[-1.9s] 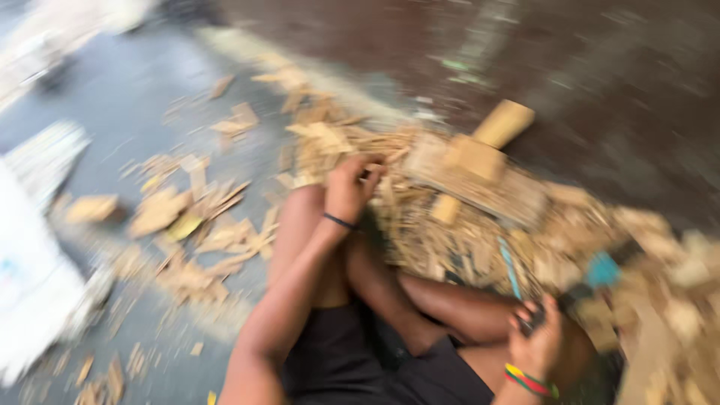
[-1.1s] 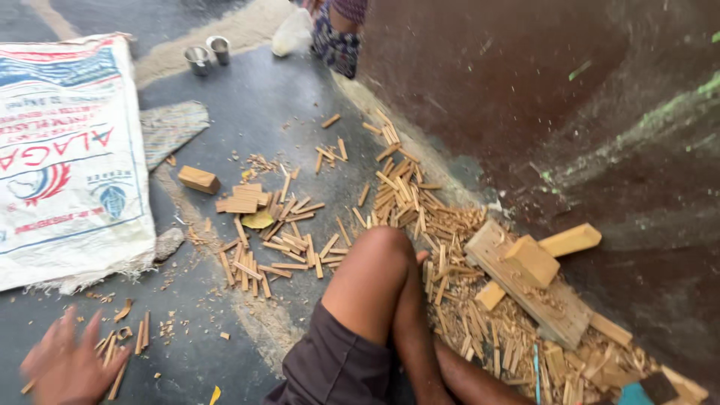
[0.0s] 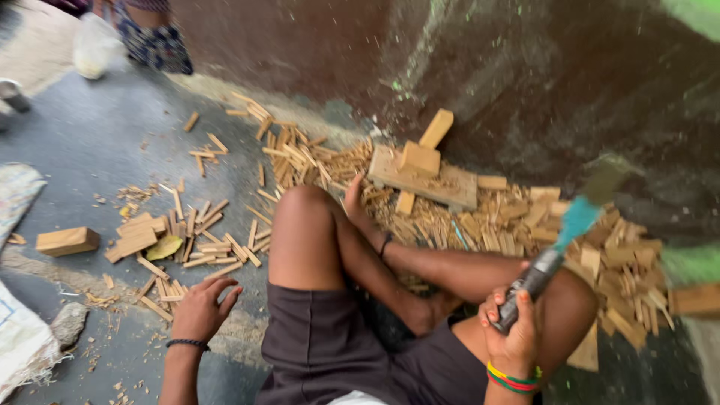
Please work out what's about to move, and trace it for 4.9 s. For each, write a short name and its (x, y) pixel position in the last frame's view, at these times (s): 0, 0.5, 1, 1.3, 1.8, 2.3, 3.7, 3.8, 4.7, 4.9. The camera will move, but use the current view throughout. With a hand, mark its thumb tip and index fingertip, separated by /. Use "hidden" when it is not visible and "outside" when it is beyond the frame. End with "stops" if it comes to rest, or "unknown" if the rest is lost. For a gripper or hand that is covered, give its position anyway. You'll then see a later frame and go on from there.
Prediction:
wide chisel with turquoise blade and dark handle: (561, 244) (578, 319) (520, 265) (514, 279) (496, 260) (484, 256) (463, 258) (457, 256) (447, 243) (452, 241)
left hand: (241, 291)/(235, 285) (253, 237)/(250, 233) (251, 233)/(246, 233) (245, 199)/(239, 193) (262, 177)/(250, 154) (261, 145)/(239, 124) (254, 127)/(260, 127) (251, 131)/(258, 130) (377, 157)/(372, 155) (421, 154)/(409, 151)
right hand: (521, 297)/(523, 271) (501, 309)/(519, 299) (473, 278)/(477, 280) (476, 277)/(474, 280) (468, 257)/(463, 264) (517, 151)/(512, 155) (508, 140)/(503, 147) (520, 135)/(509, 142) (422, 258)/(426, 262) (426, 256)/(431, 260)

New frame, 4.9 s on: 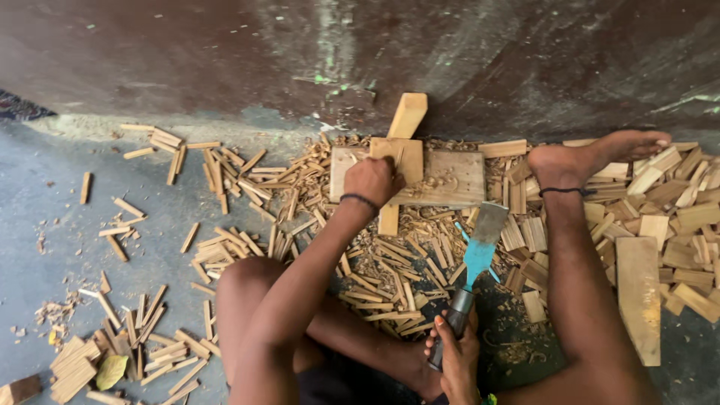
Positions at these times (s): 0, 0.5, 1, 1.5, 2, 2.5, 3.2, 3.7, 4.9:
wide chisel with turquoise blade and dark handle: (468, 286) (469, 292) (465, 285) (463, 288) (468, 285) (453, 279) (464, 284) (461, 287) (454, 294)
left hand: (402, 177)/(386, 174) (404, 159)/(390, 164) (406, 165)/(391, 158) (396, 186)/(400, 153) (298, 238)/(283, 232) (213, 192)/(193, 177) (225, 252)/(214, 232) (198, 178)/(206, 165) (278, 210)/(270, 204)
right hand: (436, 319)/(444, 314) (443, 324)/(444, 321) (442, 315)/(451, 305) (445, 324)/(456, 304) (453, 310)/(450, 306) (563, 130)/(551, 119) (576, 130)/(556, 110) (595, 137)/(570, 106) (641, 156)/(629, 163)

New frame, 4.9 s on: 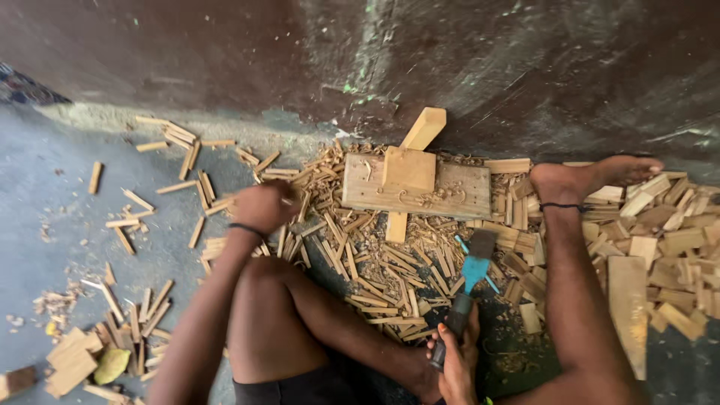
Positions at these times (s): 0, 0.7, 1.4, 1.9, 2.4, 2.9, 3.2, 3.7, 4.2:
wide chisel with turquoise blade and dark handle: (466, 295) (484, 291) (474, 258) (473, 257) (476, 260) (480, 265) (463, 263) (462, 263) (450, 265)
left hand: (301, 200)/(292, 194) (432, 167)/(412, 165) (413, 185)/(405, 169) (423, 187)/(412, 170) (422, 184)/(407, 170) (414, 189)/(410, 171) (408, 187)/(397, 162) (419, 181)/(405, 170) (461, 214)/(450, 183)
right hand: (666, 170)/(649, 177) (455, 320)/(462, 311) (456, 294)/(457, 287) (480, 298)/(466, 281) (463, 298)/(476, 278) (474, 305)/(488, 282) (464, 310)/(477, 282) (462, 309)/(474, 283) (457, 309)/(460, 284)

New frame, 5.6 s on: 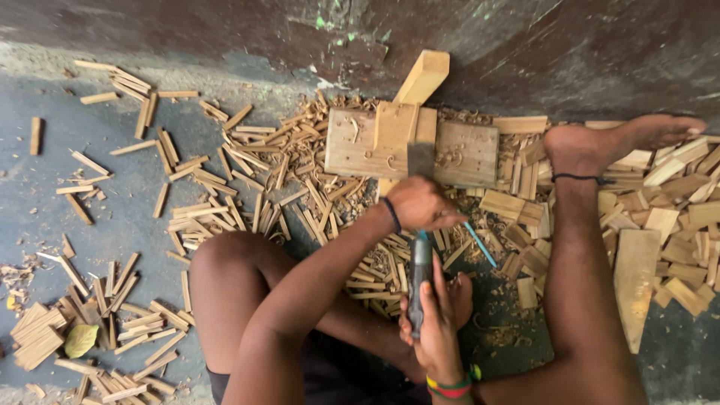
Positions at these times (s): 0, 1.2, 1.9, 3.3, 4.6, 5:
wide chisel with turquoise blade and dark handle: (421, 239) (415, 211) (431, 209) (437, 222) (462, 231) (438, 248)
left hand: (462, 223)/(447, 218) (461, 186)/(449, 181) (480, 204)/(456, 197) (434, 191)/(434, 189) (397, 156)/(392, 125) (456, 231)/(453, 193)
right hand: (425, 288)/(431, 260) (417, 256)/(427, 230) (437, 259)/(442, 229) (443, 264)/(449, 236) (464, 274)/(471, 245) (443, 296)/(450, 265)

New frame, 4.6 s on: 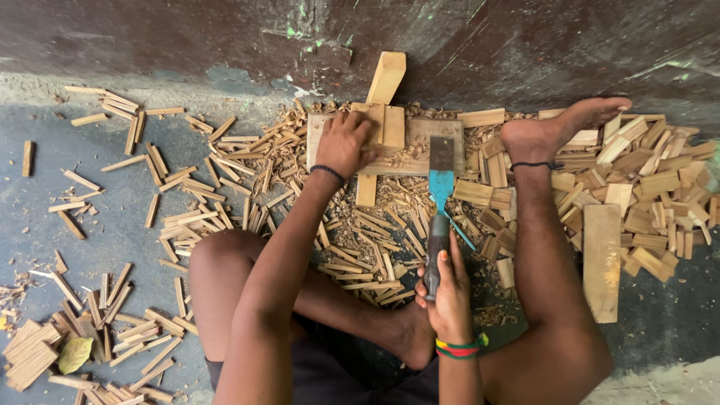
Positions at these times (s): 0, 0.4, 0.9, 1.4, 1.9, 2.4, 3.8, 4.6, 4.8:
wide chisel with turquoise blade and dark handle: (440, 216) (420, 233) (408, 233) (407, 235) (394, 209) (440, 207) (416, 234) stops
left hand: (377, 156)/(371, 128) (434, 214)/(429, 182) (437, 221)/(424, 214) (433, 221)/(440, 217) (422, 192)/(409, 188) (473, 197)/(448, 190) (451, 219)/(428, 221) stops
right hand: (445, 252)/(450, 229) (428, 274)/(432, 249) (419, 269)/(422, 244) (416, 271)/(420, 247) (479, 149)/(530, 137) (532, 95)/(621, 96) (426, 272)/(430, 245) (426, 274)/(432, 249) (428, 276)/(434, 251)

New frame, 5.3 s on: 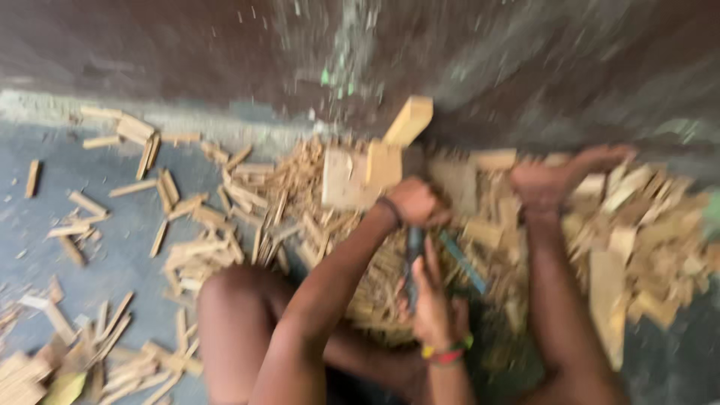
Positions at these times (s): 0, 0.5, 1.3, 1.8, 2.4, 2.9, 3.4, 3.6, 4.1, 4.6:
wide chisel with turquoise blade and dark handle: (415, 230) (428, 259) (422, 270) (422, 265) (455, 275) (462, 295) (464, 296) (461, 295) (460, 286) (413, 273)
thin wooden stick: (394, 163) (394, 163) (394, 163) (394, 163) (424, 167) (377, 147) (380, 156) stops
left hand: (447, 210)/(435, 203) (469, 257)/(448, 246) (459, 257)/(443, 254) (458, 250)/(447, 246) (443, 203)/(429, 194) (388, 160)/(375, 165) (376, 169)/(363, 170) (393, 170)/(380, 174) (404, 179)/(377, 169) (455, 264)/(438, 248)
right hand: (415, 252)/(421, 231) (440, 305)/(442, 275) (433, 312)/(436, 281) (431, 305)/(434, 276) (463, 326)/(468, 295) (467, 335)/(472, 311) (466, 334)/(471, 309) (464, 333)/(471, 309) (458, 328)/(468, 301) (425, 318)/(428, 286)

